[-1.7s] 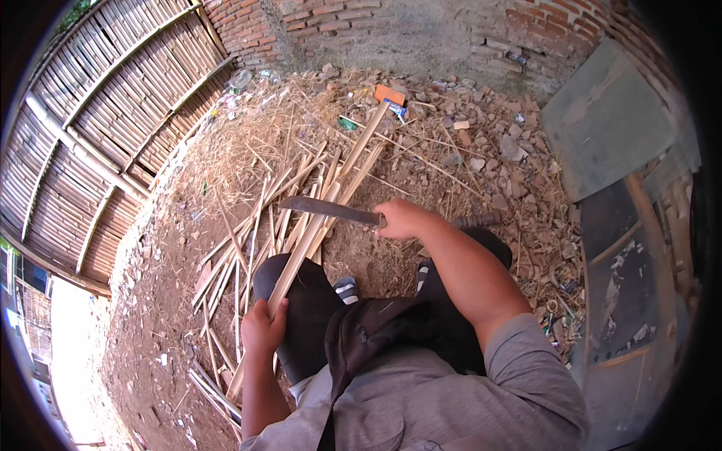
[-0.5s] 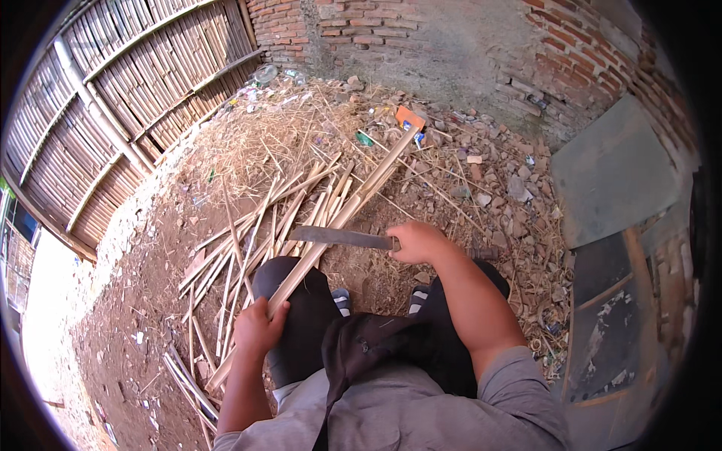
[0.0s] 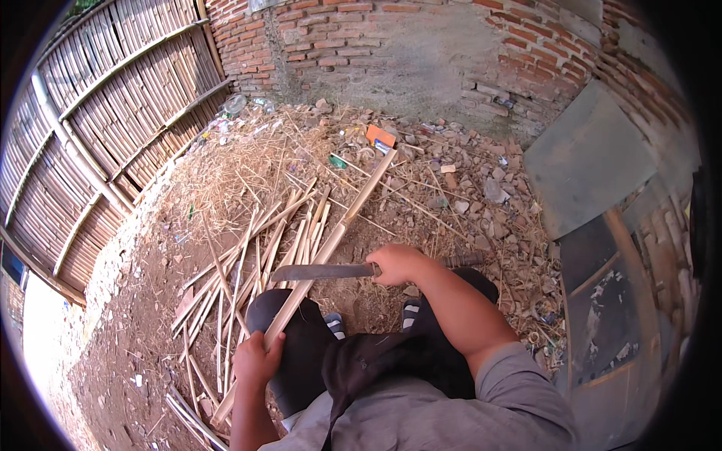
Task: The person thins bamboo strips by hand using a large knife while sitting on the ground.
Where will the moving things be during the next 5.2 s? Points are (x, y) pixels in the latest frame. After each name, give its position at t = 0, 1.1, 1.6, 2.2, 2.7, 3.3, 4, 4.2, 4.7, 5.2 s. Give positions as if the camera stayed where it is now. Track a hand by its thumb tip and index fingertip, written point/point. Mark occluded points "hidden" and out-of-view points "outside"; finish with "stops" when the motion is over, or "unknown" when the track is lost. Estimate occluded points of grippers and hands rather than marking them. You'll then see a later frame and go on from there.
large knife: (329, 271) (331, 263) (342, 240) (336, 250) stops
right hand: (378, 280)/(374, 269) (376, 278)/(371, 266) (385, 266)/(382, 253) (380, 271)/(378, 259) stops

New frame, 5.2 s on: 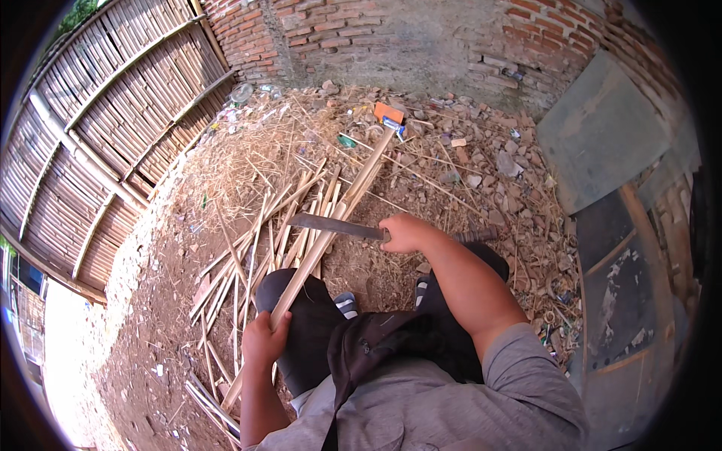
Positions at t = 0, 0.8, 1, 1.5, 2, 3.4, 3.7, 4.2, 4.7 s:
large knife: (341, 227) (338, 226) (336, 226) (336, 229) (347, 218) (346, 206) stops
right hand: (386, 248)/(384, 235) (382, 250)/(381, 240) (379, 251)/(378, 239) (385, 250)/(380, 240) (392, 245)/(388, 234) (388, 240)/(388, 228) (393, 234)/(395, 222) (394, 234)/(392, 225) (390, 236)/(390, 226)

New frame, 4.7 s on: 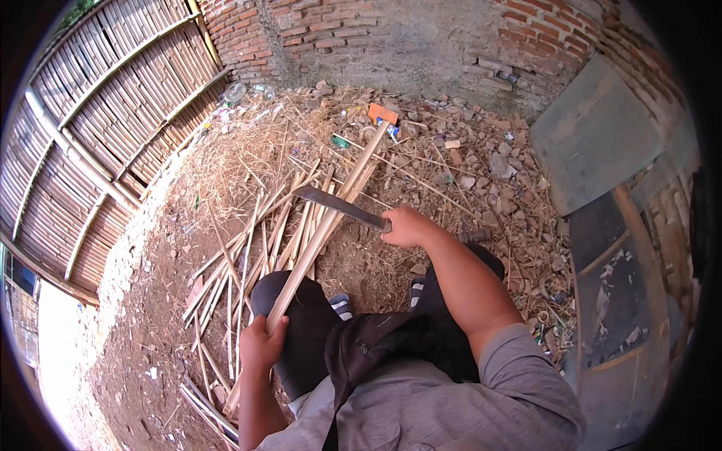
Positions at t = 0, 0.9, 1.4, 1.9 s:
large knife: (343, 206) (343, 208) (341, 206) (330, 242)

